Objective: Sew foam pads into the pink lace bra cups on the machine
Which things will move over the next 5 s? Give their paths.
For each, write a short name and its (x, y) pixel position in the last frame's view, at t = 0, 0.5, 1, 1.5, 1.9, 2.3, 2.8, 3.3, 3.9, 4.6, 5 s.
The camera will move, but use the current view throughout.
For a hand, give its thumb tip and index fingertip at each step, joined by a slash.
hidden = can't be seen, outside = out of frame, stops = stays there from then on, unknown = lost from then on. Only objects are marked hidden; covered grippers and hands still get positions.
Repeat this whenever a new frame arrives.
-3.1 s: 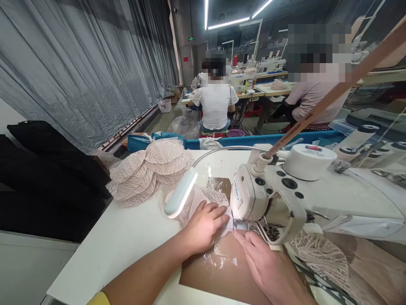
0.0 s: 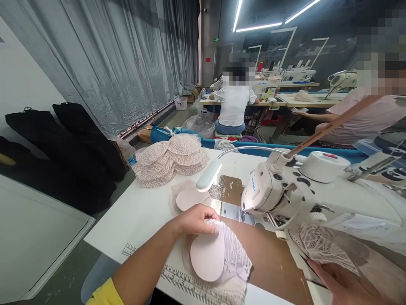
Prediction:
pink lace bra piece with foam pads: (213, 246) (213, 248) (217, 255) (217, 251) (216, 257) (216, 257) (217, 258) (221, 257) (226, 258) (223, 265) (223, 271)
metal thread snips: hidden hidden (277, 262) (251, 244) (249, 245) (245, 243) (241, 243) (249, 244) (247, 242) (249, 246) (243, 249)
left hand: (217, 233)/(219, 228) (216, 235)/(224, 226) (227, 239)/(234, 224) (214, 233)/(222, 223) (232, 243)/(230, 240) (234, 244)/(234, 241) (237, 247)/(232, 246) (214, 243)/(220, 234) (216, 247)/(211, 237) (237, 245)/(234, 249) (240, 254)/(220, 254)

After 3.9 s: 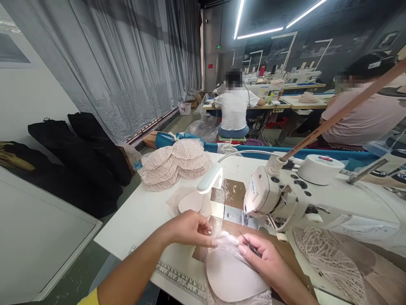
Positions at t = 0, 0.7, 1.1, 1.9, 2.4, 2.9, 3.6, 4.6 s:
pink lace bra piece with foam pads: (228, 261) (225, 267) (225, 273) (226, 269) (226, 270) (225, 273) (228, 275) (222, 261)
metal thread snips: (251, 247) (253, 250) (247, 252) (249, 245) (244, 248) (247, 253) (248, 243) (237, 240)
left hand: (218, 249)/(214, 240) (239, 248)/(236, 252) (241, 257)/(223, 257) (241, 250)/(240, 249) (243, 254)/(226, 254) (242, 260)/(220, 252) (241, 263)/(234, 260) (218, 221)/(217, 225)
right hand: (237, 243)/(240, 253) (244, 247)/(238, 244) (237, 246)/(235, 255) (245, 243)/(238, 241) (239, 245)/(235, 250) (236, 249)/(234, 251) (243, 240)/(240, 242) (226, 241)/(228, 242)

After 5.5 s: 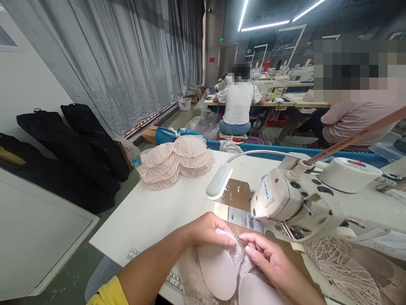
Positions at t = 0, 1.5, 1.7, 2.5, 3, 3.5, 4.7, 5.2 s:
pink lace bra piece with foam pads: (233, 271) (237, 274) (238, 275) (240, 278) (235, 272) (238, 272) (239, 275) (241, 273)
left hand: (236, 246)/(234, 245) (236, 249)/(234, 246) (238, 248)/(239, 247) (240, 252)/(238, 253) (221, 235)/(216, 235) (236, 244)/(235, 242) (243, 249)/(233, 251) (225, 210)/(231, 231)
right hand: (245, 246)/(239, 244) (238, 243)/(244, 251) (248, 238)/(240, 239) (238, 243)/(234, 239) (237, 243)/(234, 244) (240, 237)/(236, 238) (240, 239)/(239, 247) (241, 240)/(245, 249)

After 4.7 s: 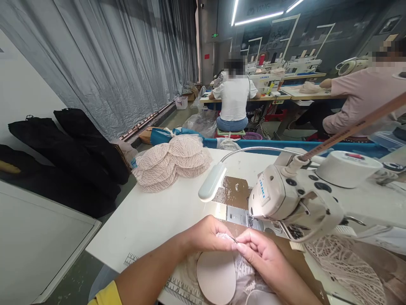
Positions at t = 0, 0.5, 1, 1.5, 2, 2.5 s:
pink lace bra piece with foam pads: (238, 278) (240, 275) (241, 275) (238, 273) (250, 278) (244, 279)
metal thread snips: (245, 243) (253, 244) (255, 247) (254, 254) (274, 250) (282, 249)
left hand: (241, 250)/(231, 253) (222, 210)/(229, 231) (231, 245)/(232, 236) (223, 239)/(226, 248) (221, 234)/(223, 239) (223, 225)/(222, 229)
right hand: (238, 240)/(237, 248) (238, 241)/(244, 249) (242, 241)/(246, 249) (246, 247)/(246, 257) (270, 256)/(260, 240) outside

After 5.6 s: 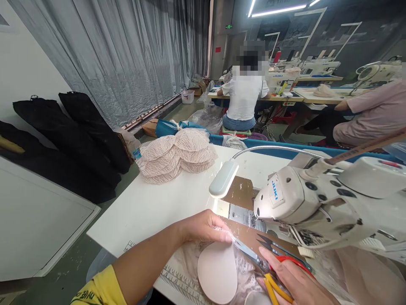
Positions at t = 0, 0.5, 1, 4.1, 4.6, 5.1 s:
pink lace bra piece with foam pads: (232, 278) (230, 278) (229, 278) (239, 286) (226, 278) (171, 225)
left hand: (233, 242)/(235, 240) (232, 243)/(235, 242) (232, 245)/(232, 246) (228, 248)/(224, 245) (194, 271)/(203, 267) (140, 211)/(146, 211)

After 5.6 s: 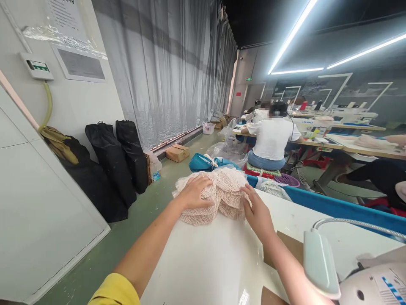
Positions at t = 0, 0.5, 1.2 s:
left hand: (213, 200)/(212, 183) (255, 246)/(258, 236) unknown

